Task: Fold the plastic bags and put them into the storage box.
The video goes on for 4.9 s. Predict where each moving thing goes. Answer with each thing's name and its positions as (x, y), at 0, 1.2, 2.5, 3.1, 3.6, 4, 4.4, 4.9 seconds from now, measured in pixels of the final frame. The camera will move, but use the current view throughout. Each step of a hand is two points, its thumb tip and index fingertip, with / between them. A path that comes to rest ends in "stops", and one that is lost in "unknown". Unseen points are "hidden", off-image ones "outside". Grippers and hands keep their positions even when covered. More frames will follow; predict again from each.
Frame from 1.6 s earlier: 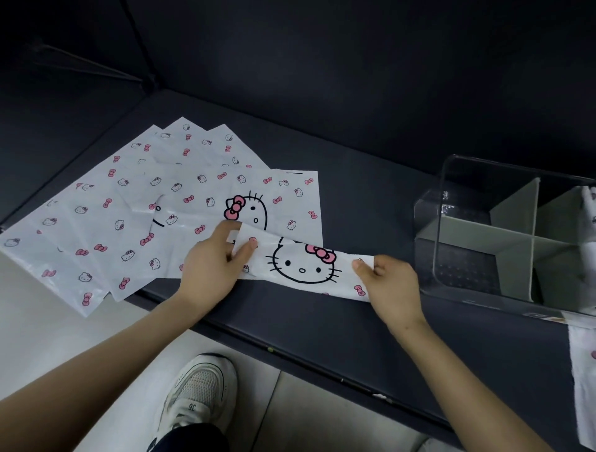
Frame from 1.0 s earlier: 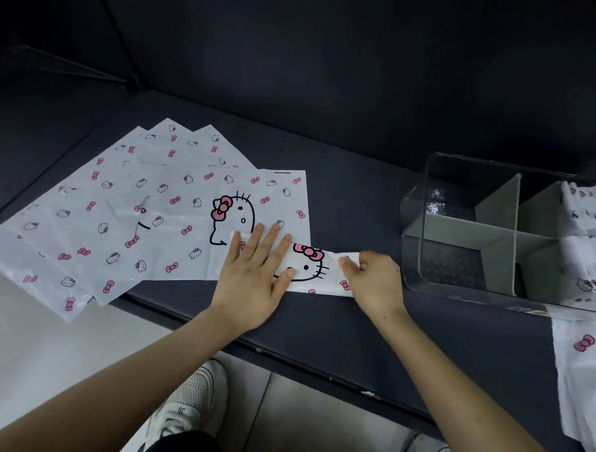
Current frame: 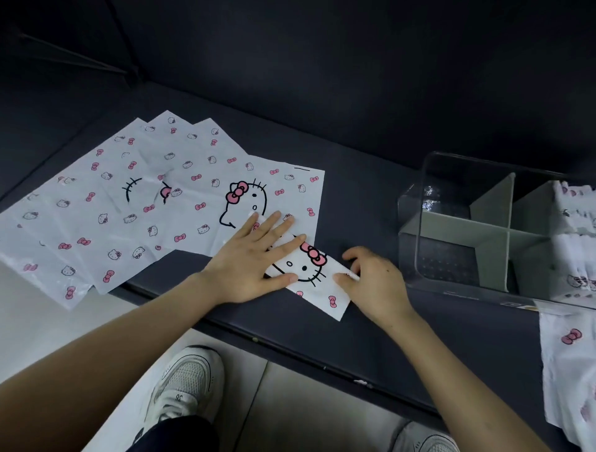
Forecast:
white Hello Kitty plastic bag: (300, 267) (300, 247) (306, 257) (336, 260) outside outside outside outside
left hand: (296, 271)/(303, 231) (285, 246)/(286, 266) (305, 273)/(297, 237) (325, 229)/(325, 236) (567, 240)/(566, 246) outside (595, 279)/(587, 272) (581, 274)/(576, 256)
right hand: (338, 270)/(341, 257) (316, 251)/(318, 271) (321, 270)/(335, 260) (356, 276)/(366, 271) outside outside outside outside/(572, 271)

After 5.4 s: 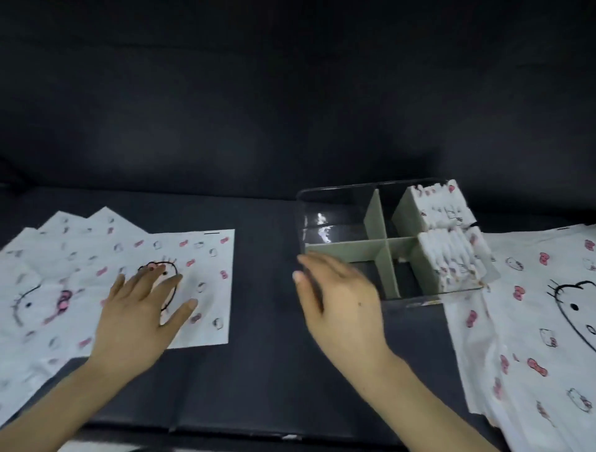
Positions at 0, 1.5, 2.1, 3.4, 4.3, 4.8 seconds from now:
white Hello Kitty plastic bag: (154, 287) (217, 299) (215, 305) (217, 304) (217, 319) (228, 313)
left hand: (196, 295)/(177, 289) (127, 320)/(145, 326) (141, 332)/(147, 309) (185, 340)/(176, 309) (131, 344)/(140, 354) (134, 311)/(124, 313)
right hand: (301, 268)/(299, 258) (245, 292)/(251, 308) (241, 288)/(242, 304) (248, 322)/(252, 290) (236, 318)/(235, 334) (248, 299)/(255, 307)

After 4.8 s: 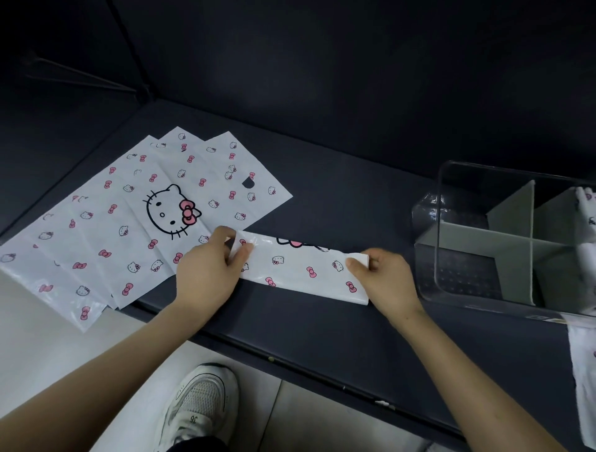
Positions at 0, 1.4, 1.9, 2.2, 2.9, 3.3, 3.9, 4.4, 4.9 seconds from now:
white Hello Kitty plastic bag: (300, 267) (309, 272) (306, 276) (309, 276) (319, 266) (304, 279) (301, 300) (302, 301) (329, 293)
left hand: (245, 240)/(233, 239) (301, 275)/(292, 244) (309, 286)/(318, 262) (332, 326)/(335, 282) (309, 273)/(326, 277) (290, 286)/(276, 249) (297, 306)/(297, 273) (294, 311)/(292, 277) (320, 256)/(317, 264)
right hand: (352, 260)/(356, 270) (363, 285)/(366, 265) (350, 287)/(354, 287) (352, 313)/(371, 299) (336, 275)/(336, 286) (326, 276)/(326, 285) (314, 275)/(319, 282) (316, 295)/(328, 290) (353, 294)/(374, 291)

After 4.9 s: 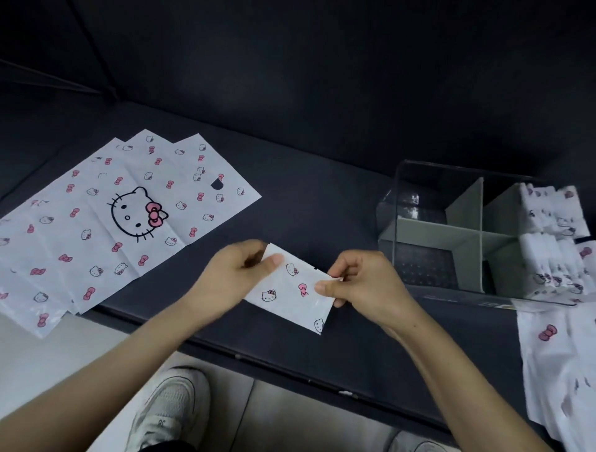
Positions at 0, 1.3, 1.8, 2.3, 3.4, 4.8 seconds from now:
white Hello Kitty plastic bag: (292, 289) outside (582, 260) (560, 260) hidden hidden
white Hello Kitty plastic bag: (141, 213) hidden hidden hidden (220, 233) (276, 248)
left hand: (282, 254)/(280, 261) (564, 279)/(562, 274) (565, 277)/(564, 267) (560, 276)/(546, 252) (233, 283)/(246, 265) (228, 258)/(227, 241)
right hand: (315, 288)/(333, 284) outside outside/(573, 239) (578, 257)/(552, 268) (278, 282)/(280, 263) (325, 242)/(328, 259)

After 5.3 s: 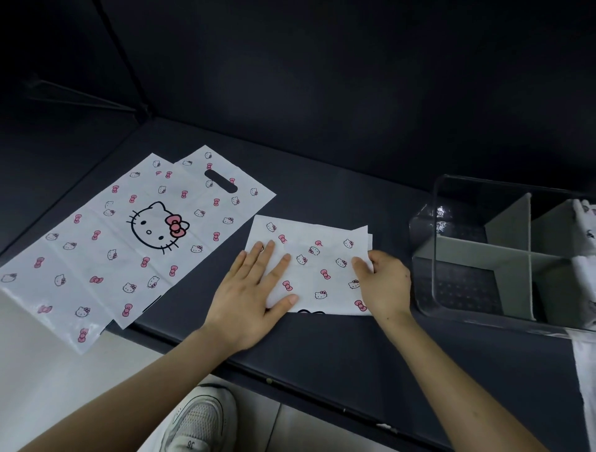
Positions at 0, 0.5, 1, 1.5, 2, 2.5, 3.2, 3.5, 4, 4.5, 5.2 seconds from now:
white Hello Kitty plastic bag: (307, 266) (309, 269) (308, 269) (305, 302) (306, 293) (312, 291) (309, 291) (313, 292) (318, 295) (319, 302) (320, 283)
left hand: (294, 288)/(284, 256) (303, 298)/(286, 253) (299, 303)/(286, 247) (259, 322)/(273, 306) (256, 273)/(247, 265) (257, 262)/(245, 247) (317, 305)/(304, 263) (318, 305)/(305, 264) (311, 306)/(321, 260) (339, 366)/(340, 304) (311, 287)/(325, 286)
right hand: (362, 259)/(367, 276) (327, 307)/(326, 280) (345, 315)/(346, 313) (356, 334)/(357, 341) (359, 295)/(358, 305) (366, 297)/(373, 315) (344, 295)/(344, 267) (358, 312)/(361, 284) (359, 312)/(365, 298) (355, 340)/(363, 339) (339, 298)/(340, 309)

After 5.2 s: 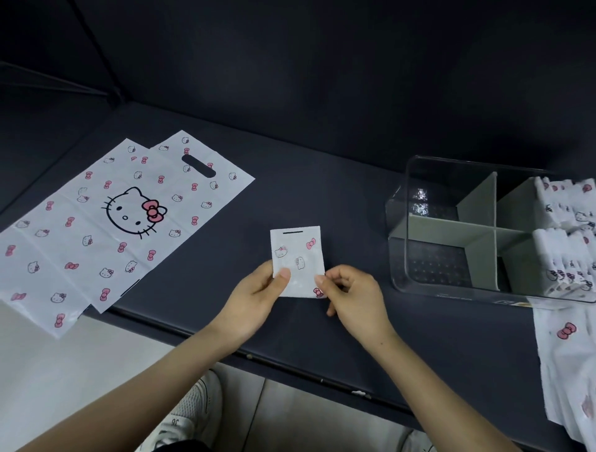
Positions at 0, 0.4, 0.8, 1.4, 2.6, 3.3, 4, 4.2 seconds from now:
white Hello Kitty plastic bag: (298, 262) (297, 272) (296, 273) (292, 280) (525, 259) outside outside outside
left hand: (288, 266)/(302, 264) (280, 284)/(276, 259) (295, 270)/(297, 245) (291, 292)/(282, 259) (503, 219)/(510, 229) (581, 203)/outside (560, 206)/(567, 205) (558, 205)/(564, 205)
right hand: (317, 276)/(317, 286) (318, 280)/(317, 291) (313, 281)/(313, 293) (314, 287)/(328, 272) (544, 272)/(526, 256) outside outside outside/(587, 198)

